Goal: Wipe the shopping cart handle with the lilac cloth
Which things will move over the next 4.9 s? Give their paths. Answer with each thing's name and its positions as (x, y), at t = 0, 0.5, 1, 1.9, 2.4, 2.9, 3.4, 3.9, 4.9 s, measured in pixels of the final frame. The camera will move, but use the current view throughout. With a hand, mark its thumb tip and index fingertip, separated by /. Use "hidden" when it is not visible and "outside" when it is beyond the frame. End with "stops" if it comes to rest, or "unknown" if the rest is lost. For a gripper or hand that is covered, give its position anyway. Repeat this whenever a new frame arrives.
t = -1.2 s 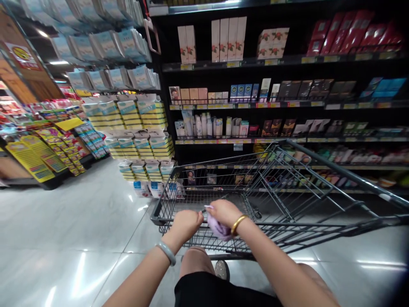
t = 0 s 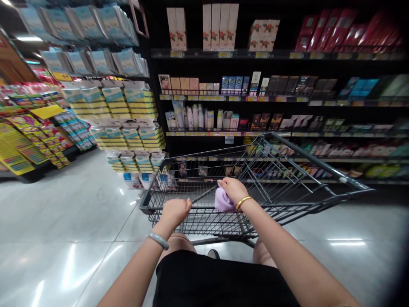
lilac cloth: (223, 200) (224, 202) (215, 201) (204, 200) (202, 213) (203, 217) (216, 214) (227, 215) (248, 214)
left hand: (189, 201)/(183, 210) (189, 201)/(184, 210) (190, 200)/(184, 210) (192, 201)/(186, 208) (193, 202)/(188, 208) (192, 203)/(188, 206) (193, 199)/(186, 211) (192, 199)/(185, 210) (221, 204)/(212, 210)
right hand: (216, 184)/(219, 192) (219, 204)/(221, 202) (213, 208)/(208, 205) (202, 213)/(199, 210) (198, 227)/(195, 227) (197, 232)/(195, 231) (214, 228)/(211, 227) (224, 226)/(222, 226) (246, 221)/(243, 220)

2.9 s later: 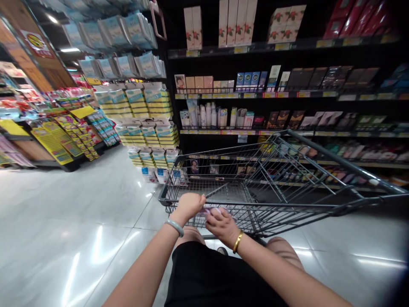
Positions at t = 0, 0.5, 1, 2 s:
lilac cloth: (214, 213) (227, 212) (238, 214) (260, 215)
left hand: (203, 199)/(200, 201) (205, 196)/(198, 206) (204, 195)/(197, 205) (232, 202)/(223, 208)
right hand: (208, 227)/(205, 226) (224, 226)/(222, 224) (234, 224)/(232, 225) (258, 222)/(255, 221)

